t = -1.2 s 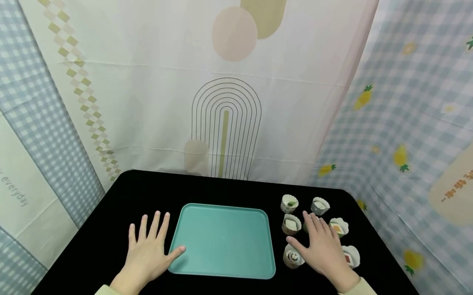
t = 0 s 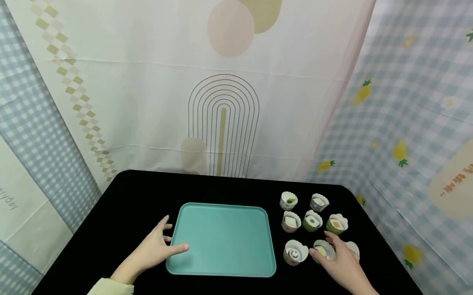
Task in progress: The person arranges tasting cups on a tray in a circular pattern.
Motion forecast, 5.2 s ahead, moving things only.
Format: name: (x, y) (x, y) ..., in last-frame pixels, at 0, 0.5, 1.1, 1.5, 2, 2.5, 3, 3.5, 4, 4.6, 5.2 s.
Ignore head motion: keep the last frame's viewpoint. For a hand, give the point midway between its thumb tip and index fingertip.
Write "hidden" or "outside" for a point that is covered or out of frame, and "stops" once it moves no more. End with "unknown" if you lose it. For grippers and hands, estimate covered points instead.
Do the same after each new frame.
gray paper cup with yellow-centered sushi: (322, 252) (320, 258) (317, 259) (317, 259) (322, 252) (306, 228) (258, 228) (243, 230) (240, 233) (232, 220) (228, 210)
right hand: (319, 239) (317, 251) (315, 261) (315, 260) (319, 252) (301, 228) (256, 228) (240, 232) (242, 233) (237, 219) (233, 212)

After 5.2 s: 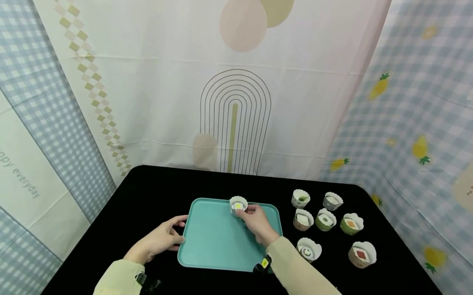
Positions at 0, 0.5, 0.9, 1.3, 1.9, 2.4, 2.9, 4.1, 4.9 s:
right hand: (243, 209) (245, 209) (258, 210) (283, 212) (309, 229) (318, 236) (315, 243) (307, 252) (306, 243)

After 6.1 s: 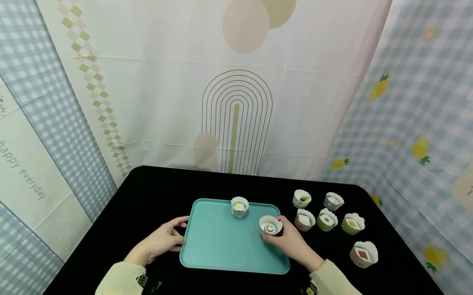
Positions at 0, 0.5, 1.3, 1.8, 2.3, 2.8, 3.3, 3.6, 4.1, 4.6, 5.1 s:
paper cup with smiley-face sushi: (271, 227) (265, 230) (258, 217) stops
right hand: (268, 228) (264, 229) (260, 215) (260, 213) (267, 212) (299, 215) (314, 224) (312, 225) (307, 221) (305, 221) (300, 224)

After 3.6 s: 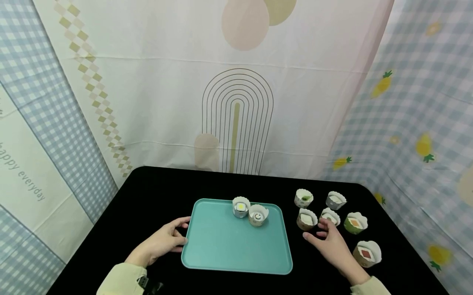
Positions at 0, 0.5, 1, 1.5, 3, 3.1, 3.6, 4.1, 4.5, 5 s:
brown paper cup with white sushi: (307, 220) (307, 220) (304, 220) (302, 223) (302, 225) (302, 224) (306, 221) (296, 225) (281, 232) (273, 234)
right hand: (314, 224) (309, 221) (307, 221) (302, 224) (299, 226) (300, 227) (304, 222) (293, 227) (278, 233) (272, 234)

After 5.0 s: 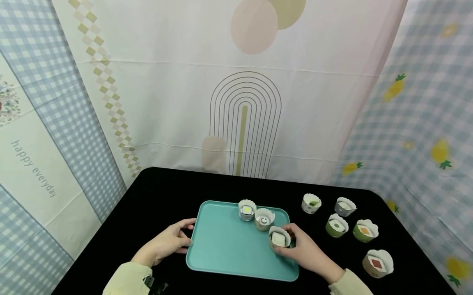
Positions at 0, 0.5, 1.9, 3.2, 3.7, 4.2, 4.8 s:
brown paper cup with red-centered sushi: (378, 263) (378, 263) (378, 263) (378, 263) (378, 263) (376, 262) (340, 254)
right hand: (278, 238) (279, 236) (272, 234) (371, 235) (371, 246) (375, 259) (336, 250)

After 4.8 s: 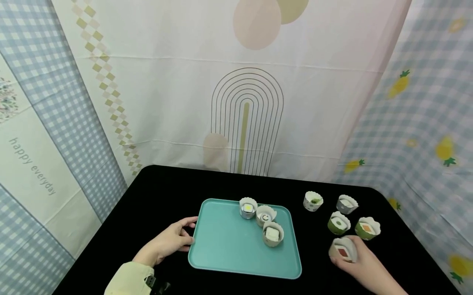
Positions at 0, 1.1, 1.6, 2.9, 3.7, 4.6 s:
brown paper cup with red-centered sushi: (343, 252) (287, 256) (286, 257) (262, 251) stops
right hand: (338, 247) (282, 255) (294, 259) (278, 250) (344, 233) (340, 223)

